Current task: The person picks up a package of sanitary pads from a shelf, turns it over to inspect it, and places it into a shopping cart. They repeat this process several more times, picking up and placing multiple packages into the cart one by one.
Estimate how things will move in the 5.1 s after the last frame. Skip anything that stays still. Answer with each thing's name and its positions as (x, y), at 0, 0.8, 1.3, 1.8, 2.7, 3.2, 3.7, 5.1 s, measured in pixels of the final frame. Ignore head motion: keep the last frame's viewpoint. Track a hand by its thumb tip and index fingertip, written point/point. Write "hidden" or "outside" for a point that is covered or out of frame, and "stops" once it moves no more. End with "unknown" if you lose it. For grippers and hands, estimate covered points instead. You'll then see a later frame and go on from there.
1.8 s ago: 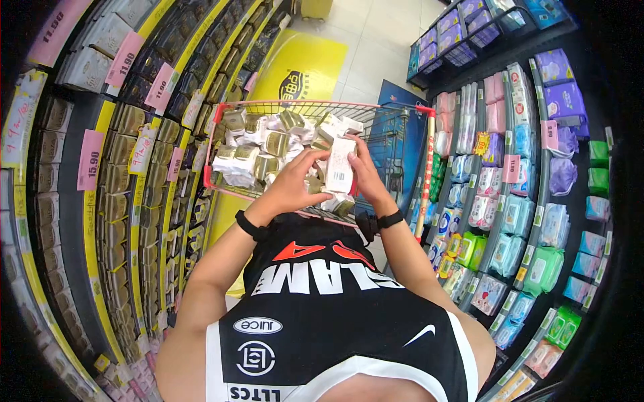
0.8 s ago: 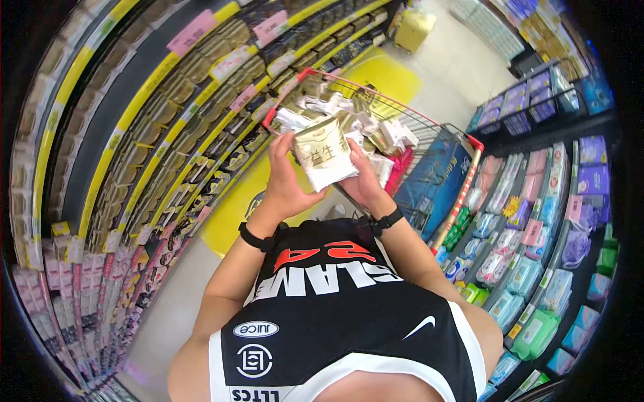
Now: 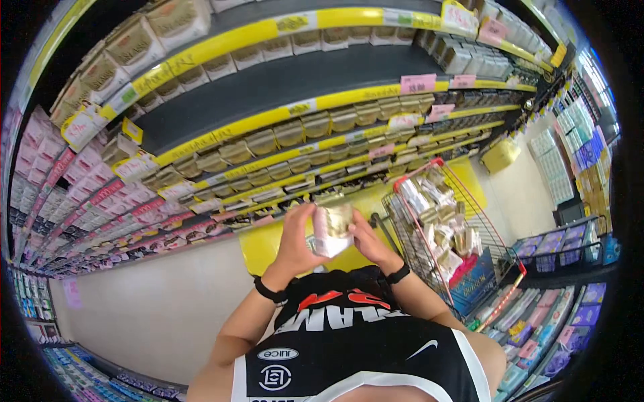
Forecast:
gold and white sanitary pad pack: (333, 229) outside outside outside outside stops
left hand: (334, 250)/(314, 207) (275, 203)/(252, 179) (273, 181)/(258, 162) (275, 176)/(263, 159) (278, 205)/(268, 188) (301, 247)/(289, 227) (349, 244)/(348, 237) (451, 255)/(452, 241)
right hand: (346, 227)/(342, 205) outside outside outside outside (279, 244)/(268, 242) (350, 258)/(339, 238) (444, 233)/(444, 235)

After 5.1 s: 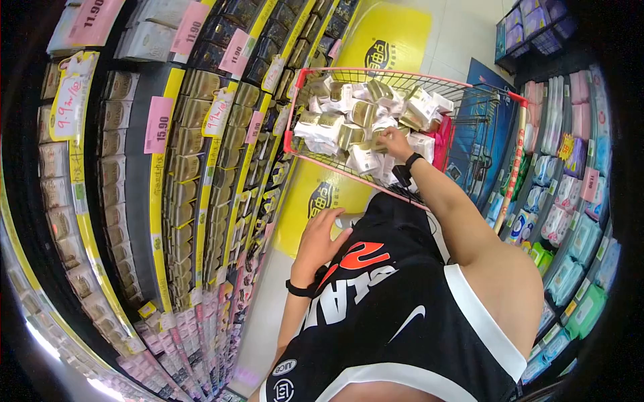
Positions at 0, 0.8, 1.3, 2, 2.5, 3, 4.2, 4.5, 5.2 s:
gold and white LA88 pad pack: (383, 138) (261, 235) (243, 282) (246, 294) (236, 300) (189, 293) (80, 282) (86, 289) (87, 296)
left hand: (349, 230)/(341, 210) (277, 253)/(251, 240) (261, 288)/(225, 296) (234, 305)/(235, 289) (247, 303)/(232, 299) (237, 292)/(230, 286) (236, 289)/(232, 283) (246, 296)/(241, 291) (263, 308)/(255, 299)
right hand: (378, 138)/(382, 136) (272, 230)/(255, 198) (241, 276)/(220, 270) (231, 289)/(233, 283) (242, 311)/(216, 293) (186, 295)/(173, 286) (77, 280)/(65, 278) (85, 290)/(71, 284) (202, 284)/(193, 281)

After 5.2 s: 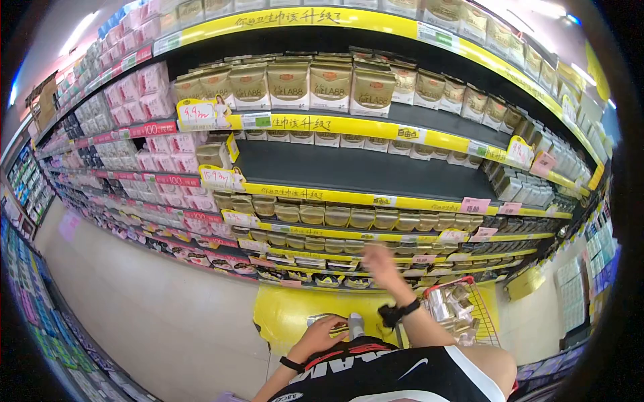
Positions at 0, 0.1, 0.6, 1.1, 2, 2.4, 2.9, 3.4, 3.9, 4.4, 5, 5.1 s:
gold and white LA88 pad pack: hidden hidden hidden (478, 376) (455, 375) (485, 352) (454, 339) (418, 317) (372, 294) (372, 274) (477, 122) (483, 103)
left hand: (348, 335)/(345, 322) (349, 337)/(348, 324) (367, 332)/(367, 331) (431, 360)/(420, 364) (464, 388)/(464, 387) (457, 385)/(461, 380) (435, 345)/(433, 331) (414, 342)/(407, 306) (373, 323)/(363, 275) (378, 301)/(354, 253) (392, 255)/(390, 251) (402, 256)/(401, 249)
right hand: (365, 263)/(365, 252) (347, 335)/(336, 324) (366, 328)/(367, 322) (430, 347)/(425, 347) (444, 376)/(446, 375) (477, 360)/(476, 353) (446, 355)/(449, 336) (416, 313)/(406, 305) (378, 301)/(377, 278) (373, 282)/(370, 263) (474, 144)/(486, 128) (480, 121)/(490, 109)

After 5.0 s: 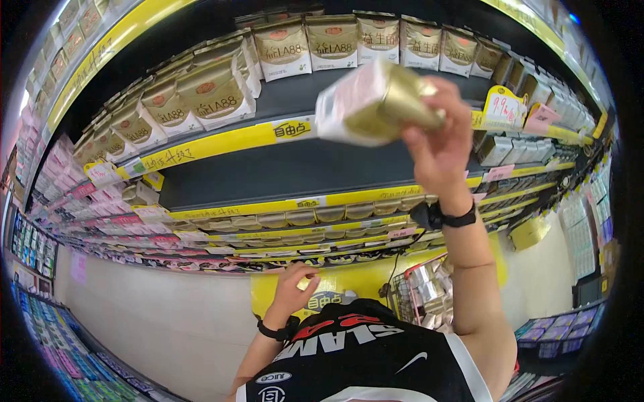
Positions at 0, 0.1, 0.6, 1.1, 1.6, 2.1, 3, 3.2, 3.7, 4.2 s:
gold and white LA88 pad pack: (372, 104) (389, 52) (338, 55) (286, 60) (277, 64) stops
left hand: (319, 278)/(317, 272) (334, 276)/(332, 268) (333, 270)/(333, 260) (298, 272)/(301, 262) (285, 273)/(290, 266) (302, 285)/(307, 276) (439, 341)/(445, 336) (437, 342)/(443, 337) (435, 336)/(440, 330) (428, 316)/(443, 290)
right hand: (399, 133)/(421, 96) (411, 81)/(426, 54) (367, 71)/(352, 38) (324, 76)/(305, 38) (302, 78)/(284, 35) (333, 119)/(342, 72) (430, 323)/(443, 311) (435, 314)/(447, 302) (446, 308)/(446, 306) (461, 307)/(445, 317)

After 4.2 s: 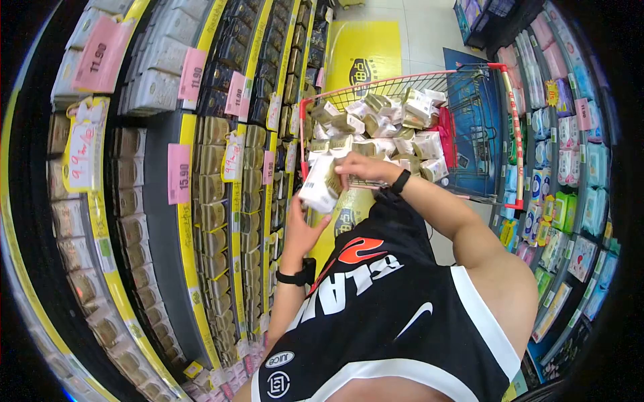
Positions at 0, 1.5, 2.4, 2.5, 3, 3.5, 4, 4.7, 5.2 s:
gold and white LA88 pad pack: (322, 183) (243, 305) (101, 322) (101, 322) (105, 323) (110, 331) (110, 333) stops
left hand: (329, 218)/(304, 189) (258, 314)/(248, 305) (266, 328)/(259, 324) (267, 328)/(259, 325) (266, 329)/(259, 325) (271, 332)/(265, 327) (274, 332)/(268, 326) (278, 318)/(275, 316) (303, 279)/(298, 278)
right hand: (336, 171)/(345, 189) (246, 310)/(227, 291) (98, 319)/(84, 322) (97, 321)/(82, 320) (102, 328)/(82, 318) (106, 339)/(88, 327) (99, 345)/(84, 324) (223, 304)/(223, 301) (276, 275)/(273, 265)

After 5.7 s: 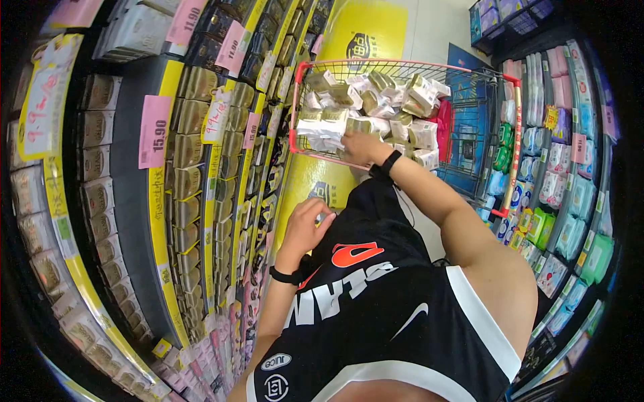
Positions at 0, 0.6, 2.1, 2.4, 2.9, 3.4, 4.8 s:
gold and white LA88 pad pack: (344, 150) (352, 134) (238, 260) (225, 264) (206, 282) (207, 308) (153, 341)
left hand: (331, 215)/(324, 213) (339, 195)/(333, 192) (235, 256)/(228, 209) (236, 272)/(222, 239) (221, 289)/(209, 272) (227, 314)/(213, 302) (247, 344)/(241, 343)
right hand: (345, 160)/(344, 144) (359, 144)/(350, 122) (254, 223)/(237, 203) (240, 209)/(240, 224) (218, 256)/(217, 240) (211, 269)/(206, 263) (152, 328)/(138, 327)

